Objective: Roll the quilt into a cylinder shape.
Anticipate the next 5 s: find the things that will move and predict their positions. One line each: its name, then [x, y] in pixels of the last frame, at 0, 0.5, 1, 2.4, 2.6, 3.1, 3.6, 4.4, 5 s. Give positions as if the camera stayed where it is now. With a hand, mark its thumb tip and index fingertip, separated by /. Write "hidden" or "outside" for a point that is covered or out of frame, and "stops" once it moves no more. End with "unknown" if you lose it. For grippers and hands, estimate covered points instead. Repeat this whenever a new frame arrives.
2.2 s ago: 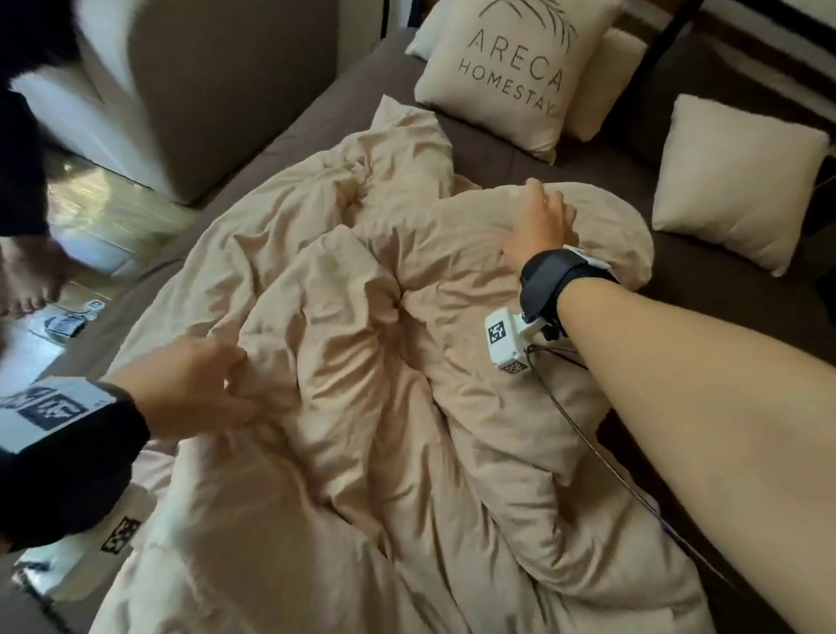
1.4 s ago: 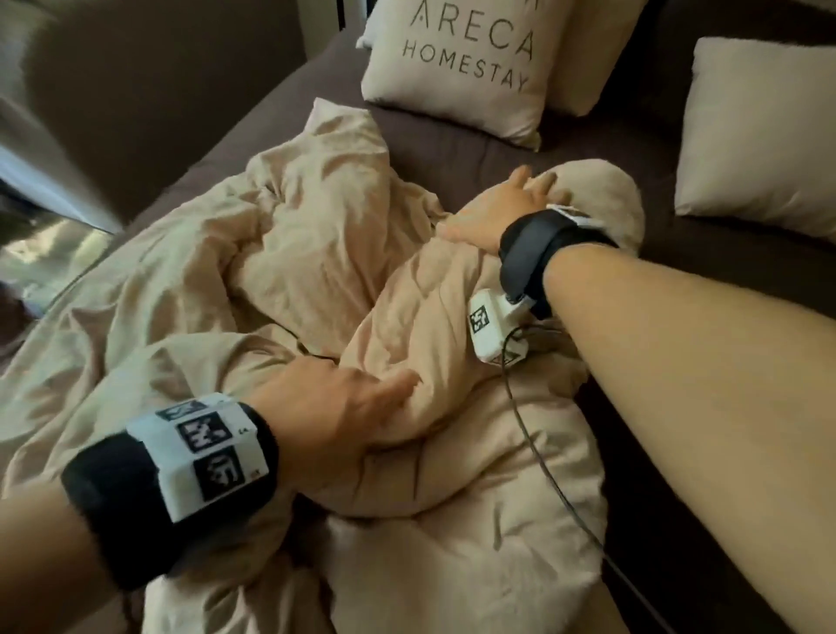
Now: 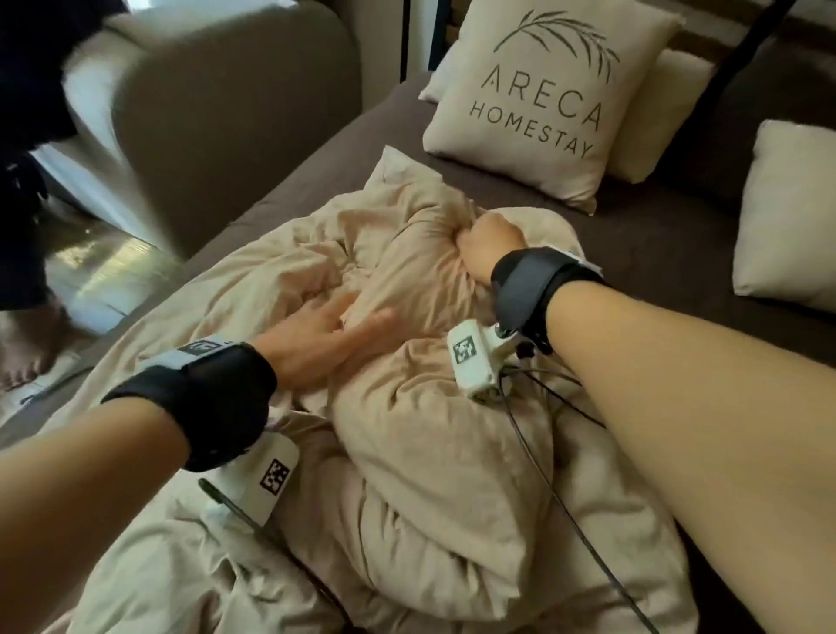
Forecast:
beige quilt: [385, 418] [371, 333] [358, 345] [255, 600] outside outside hidden hidden hidden
left hand: [396, 322]/[377, 303] [312, 393]/[341, 336] [312, 394]/[333, 345] outside/[145, 478] outside outside unknown
right hand: [457, 244]/[457, 250] [424, 104]/[452, 82] [345, 164]/[356, 139] [293, 467]/[308, 375] [167, 615]/[224, 467] outside unknown

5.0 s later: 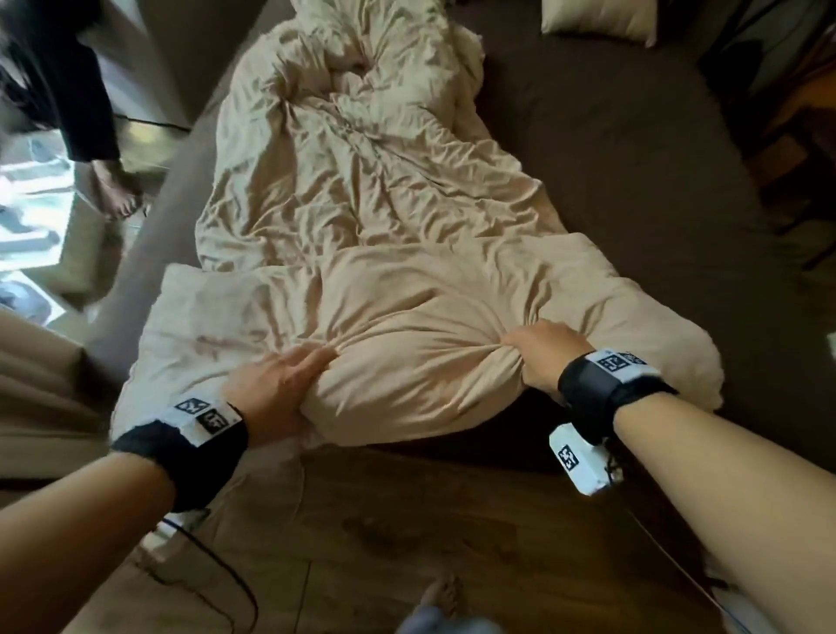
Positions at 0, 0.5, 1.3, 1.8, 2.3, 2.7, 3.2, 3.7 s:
beige quilt: [385, 261] [388, 162] [360, 137] [412, 154] [397, 139] [373, 158] [371, 130] [408, 215]
left hand: [318, 442]/[337, 355] [279, 187]/[292, 159] [313, 160]/[301, 139] [383, 161]/[361, 128] [353, 206]/[332, 189] [350, 248]/[337, 249] [296, 188]/[302, 194] [318, 323]/[324, 346]
right hand: [524, 364]/[509, 361] [501, 157]/[486, 158] [420, 137]/[439, 124] [518, 149]/[539, 144] [518, 200]/[548, 193] [447, 219]/[493, 230] [492, 163]/[495, 187] [526, 282]/[532, 311]

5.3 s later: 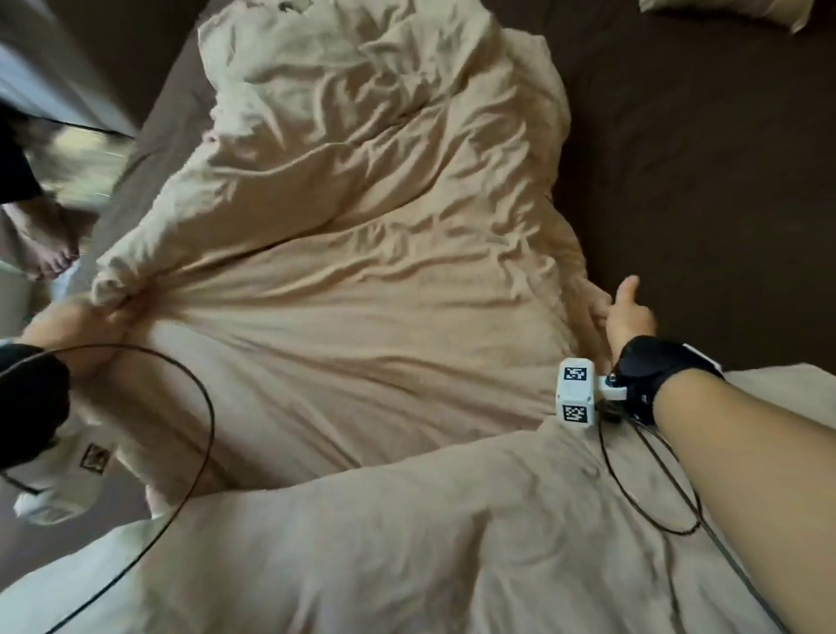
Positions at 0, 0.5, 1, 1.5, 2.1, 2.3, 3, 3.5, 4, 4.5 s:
beige quilt: hidden hidden [431, 336] [405, 260] [363, 257] [374, 250] [460, 230] [446, 192] [427, 181] [452, 175]

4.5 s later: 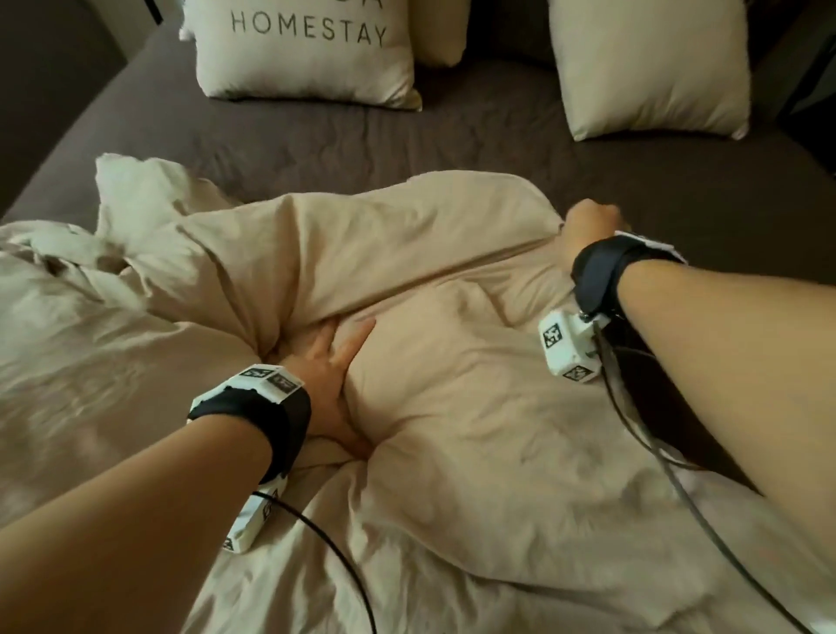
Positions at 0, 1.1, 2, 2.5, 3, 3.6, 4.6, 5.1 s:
beige quilt: [379, 431] [478, 613] hidden hidden hidden outside hidden hidden
left hand: [365, 460]/[367, 316] outside unknown
right hand: [555, 234]/[557, 237] [761, 534]/[753, 510] unknown

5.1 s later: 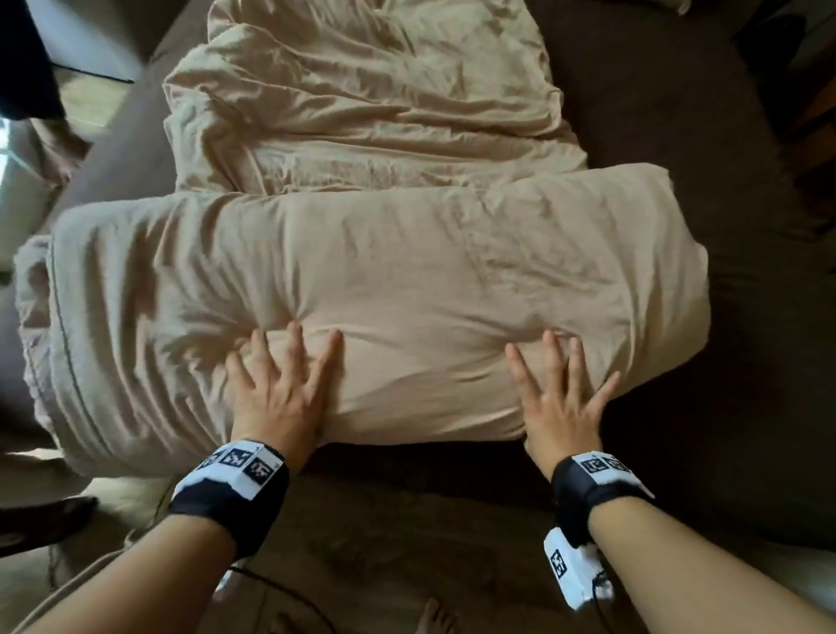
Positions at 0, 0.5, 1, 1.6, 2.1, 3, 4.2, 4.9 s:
beige quilt: [372, 268] [391, 111] [378, 109] [417, 241] [415, 236] [378, 53] [363, 29] [485, 66]
left hand: [316, 457]/[325, 350] [273, 135]/[281, 122] [297, 158]/[309, 105] [360, 432]/[385, 395] [334, 365]/[348, 332] [310, 36]/[319, 43] [406, 28]/outside [552, 82]/[523, 58]
right hand: [539, 422]/[514, 348] [528, 103]/[502, 92] [485, 155]/[477, 95] [547, 370]/[509, 349] [551, 342]/[517, 339] [388, 70]/[399, 41] [498, 44]/[516, 33] [623, 109]/[632, 129]

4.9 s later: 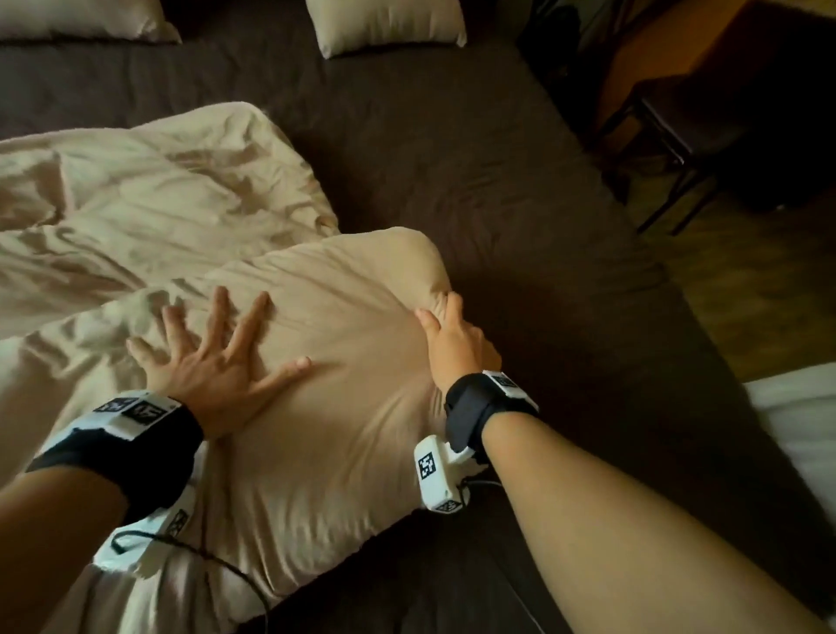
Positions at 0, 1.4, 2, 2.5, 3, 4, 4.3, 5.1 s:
beige quilt: [196, 353] outside outside outside outside outside outside [101, 440]
left hand: [301, 360]/[259, 294] outside outside unknown
right hand: [422, 307]/[446, 306] outside/[10, 383] outside unknown

